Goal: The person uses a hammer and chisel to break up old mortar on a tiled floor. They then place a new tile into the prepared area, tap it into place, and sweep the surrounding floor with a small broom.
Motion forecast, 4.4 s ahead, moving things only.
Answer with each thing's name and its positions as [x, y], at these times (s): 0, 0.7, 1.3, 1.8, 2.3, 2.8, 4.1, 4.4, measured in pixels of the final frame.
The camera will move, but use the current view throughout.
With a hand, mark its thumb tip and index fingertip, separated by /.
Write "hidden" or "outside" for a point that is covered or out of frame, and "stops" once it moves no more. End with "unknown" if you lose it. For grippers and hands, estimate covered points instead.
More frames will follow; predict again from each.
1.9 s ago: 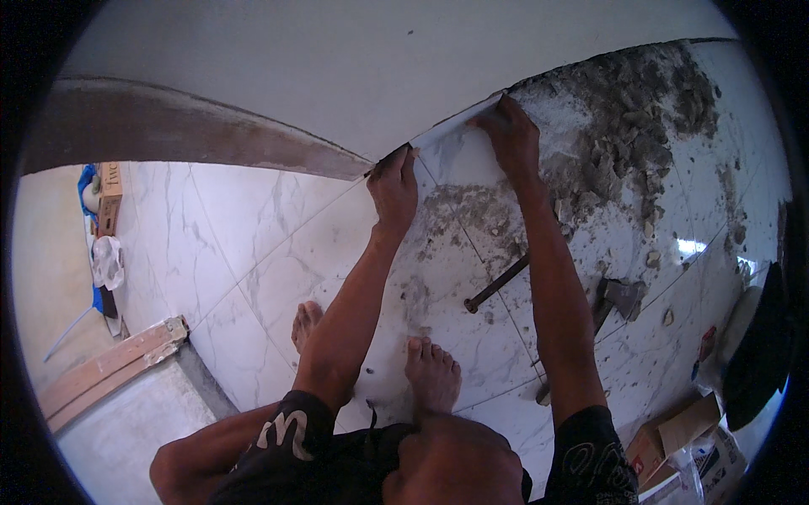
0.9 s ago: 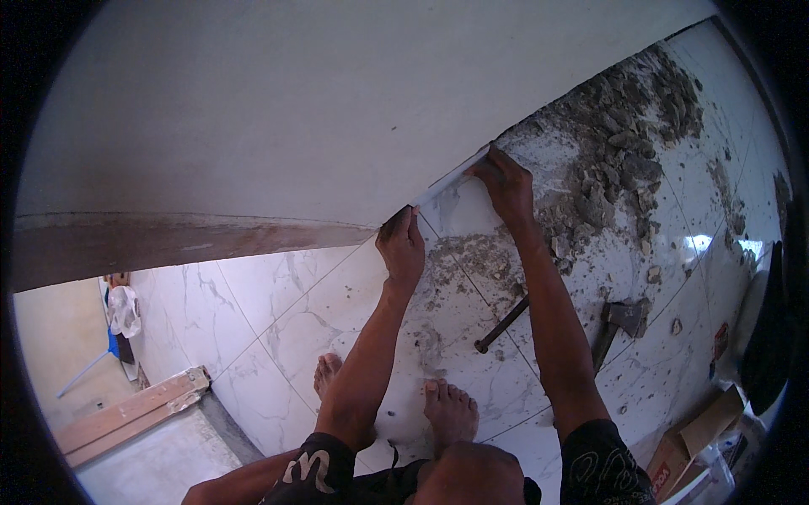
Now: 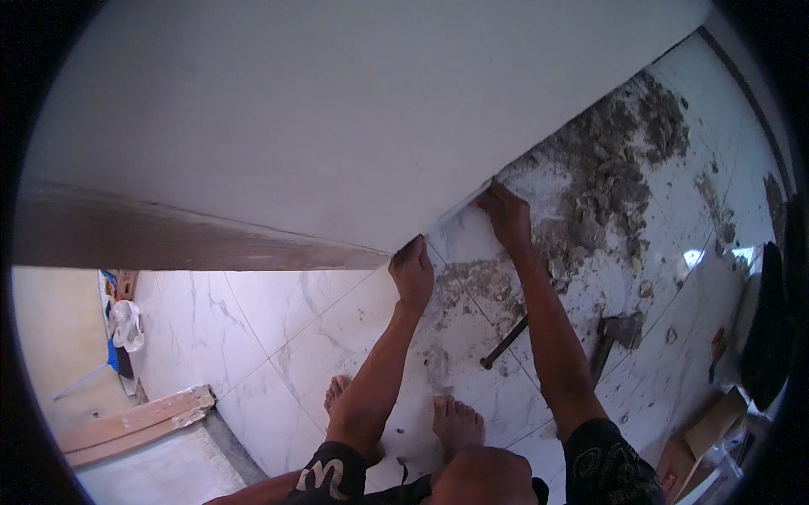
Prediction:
left hand: [421, 241]/[420, 238] [437, 247]/[438, 227] [452, 253]/[447, 239] [454, 255]/[450, 241] [454, 254]/[449, 239] [454, 250]/[448, 235] [439, 239]/[433, 231] [441, 239]/[434, 231]

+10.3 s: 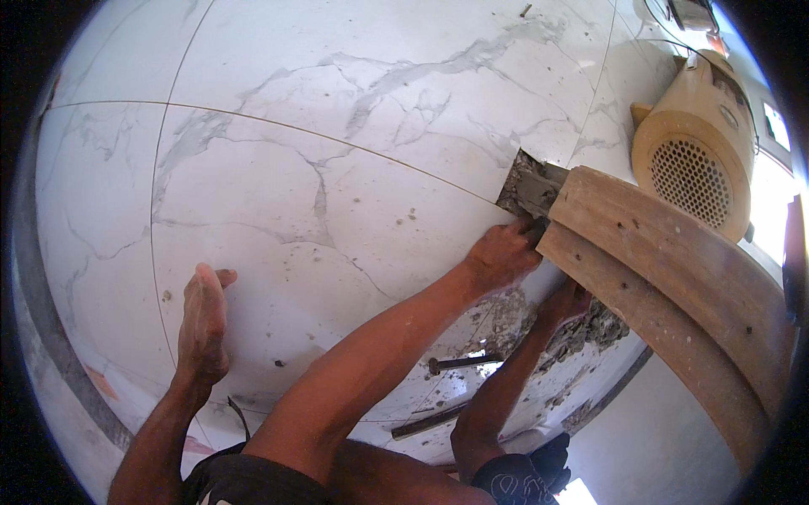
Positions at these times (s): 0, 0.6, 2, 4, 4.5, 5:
white cut tile piece: hidden [551, 267] [423, 450] [349, 476] stops
steel chisel: [465, 361] [465, 361] [463, 326] [393, 450] [368, 452] [367, 456]
hatchet hammer: [434, 420] [434, 420] [434, 420] outside outside outside
red plastic scraper: hidden hidden hidden [222, 476] [222, 476] [187, 427]
left hand: [526, 260]/[533, 247] [537, 267]/[544, 255] [455, 338]/[470, 324] [391, 449]/[398, 445] [366, 452]/[373, 446] [360, 451]/[378, 449]
right hand: [580, 268]/[586, 265] [562, 284]/[571, 276] [415, 430]/[425, 440] [342, 459]/[334, 460] [313, 457]/[304, 459] [181, 418]/[151, 405]

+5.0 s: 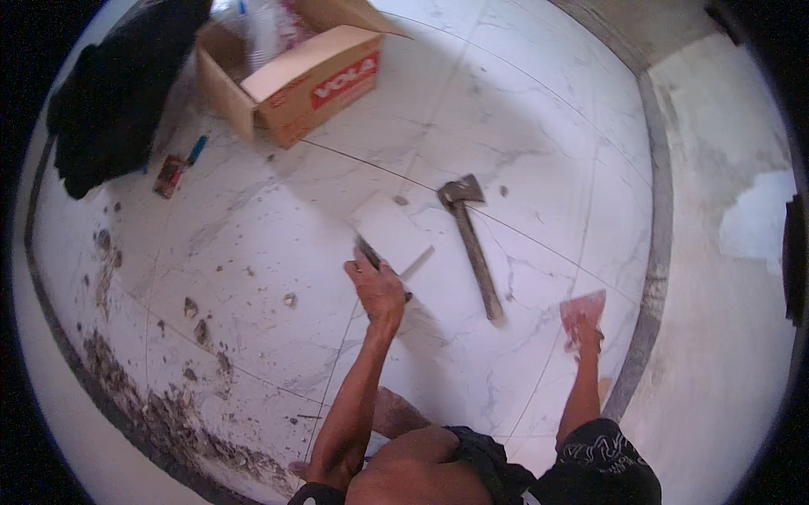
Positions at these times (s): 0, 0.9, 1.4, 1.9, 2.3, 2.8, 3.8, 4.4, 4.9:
steel chisel: [382, 266] [398, 291] stops
red plastic scraper: [583, 316] [380, 125] [193, 212] [117, 245] [148, 207] [108, 246] [295, 409] [124, 329] [296, 370]
red cigarette pack: [169, 175] [169, 175] [169, 175] [200, 180] [232, 186] [243, 190] [269, 200] stops
blue lighter: [196, 150] [196, 150] [196, 150] [196, 150] [209, 161] [219, 151] stops
left hand: [390, 262]/[361, 247] [408, 305]/[380, 282] [324, 355]/[302, 343] [303, 347]/[277, 347] [308, 347]/[282, 347] [317, 341]/[292, 340] [211, 466]/[205, 481] outside outside
right hand: [584, 311]/[599, 333] [417, 131]/[417, 124] [226, 193]/[232, 187] [151, 209]/[144, 206] [192, 165]/[189, 156] [130, 229]/[130, 215] [372, 371]/[343, 378] [149, 288]/[132, 310] [361, 319]/[332, 330]

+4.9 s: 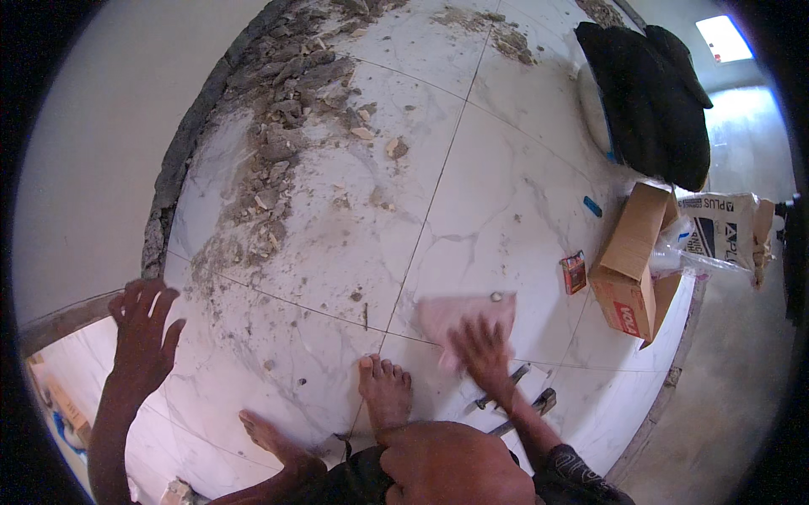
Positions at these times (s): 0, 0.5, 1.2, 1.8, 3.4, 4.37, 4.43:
red plastic scraper: [465, 321] [399, 190] [209, 335] [253, 437] [240, 312] [310, 446] [321, 431]
left hand: [173, 324]/[169, 292] [165, 411]/[153, 395] [169, 487]/[158, 480] [174, 504]/[159, 495] [252, 486]/[255, 487] stops
right hand: [469, 347]/[461, 323] [406, 202]/[410, 188] [203, 336]/[201, 322] [258, 433]/[231, 415] [248, 317]/[245, 303] [311, 449]/[294, 433] [321, 419]/[306, 399]

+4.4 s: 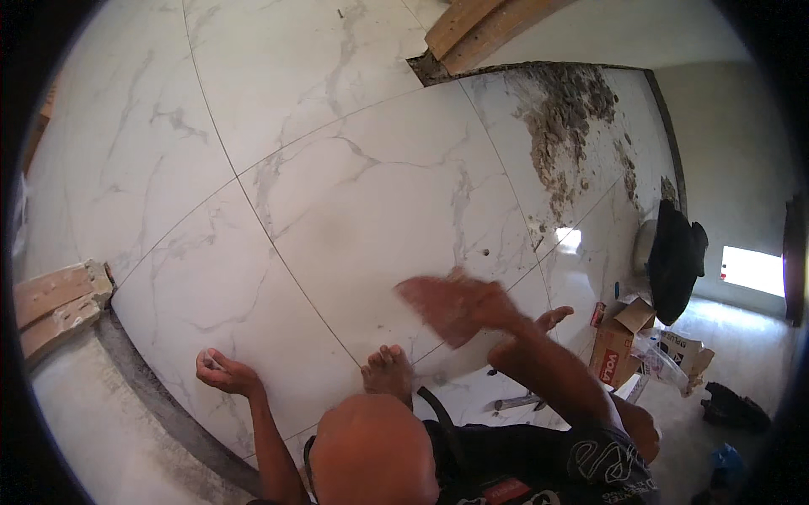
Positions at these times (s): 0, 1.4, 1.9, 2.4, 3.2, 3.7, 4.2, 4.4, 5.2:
red plastic scraper: [446, 307] [551, 216] [640, 231] [614, 237] [502, 123] [577, 102] [557, 98] [578, 104] [598, 124]
small metal nail: [538, 244] hidden hidden hidden hidden [492, 211] [502, 172] [519, 157] [533, 121]
left hand: [213, 349]/[207, 352] [214, 349]/[206, 353] [215, 335]/[204, 342] [497, 213]/[502, 206] [546, 243]/[549, 232] [478, 213]/[486, 209] [477, 179]/[485, 173] [500, 164]/[508, 158] [517, 123]/[521, 117]
right hand: [470, 290]/[466, 266] [572, 219]/[576, 216] [659, 235]/[660, 227] [624, 245]/[622, 238] [520, 120]/[514, 108] [577, 96]/[578, 90] [563, 87]/[563, 80] [584, 95]/[583, 84] [602, 115]/[606, 111]

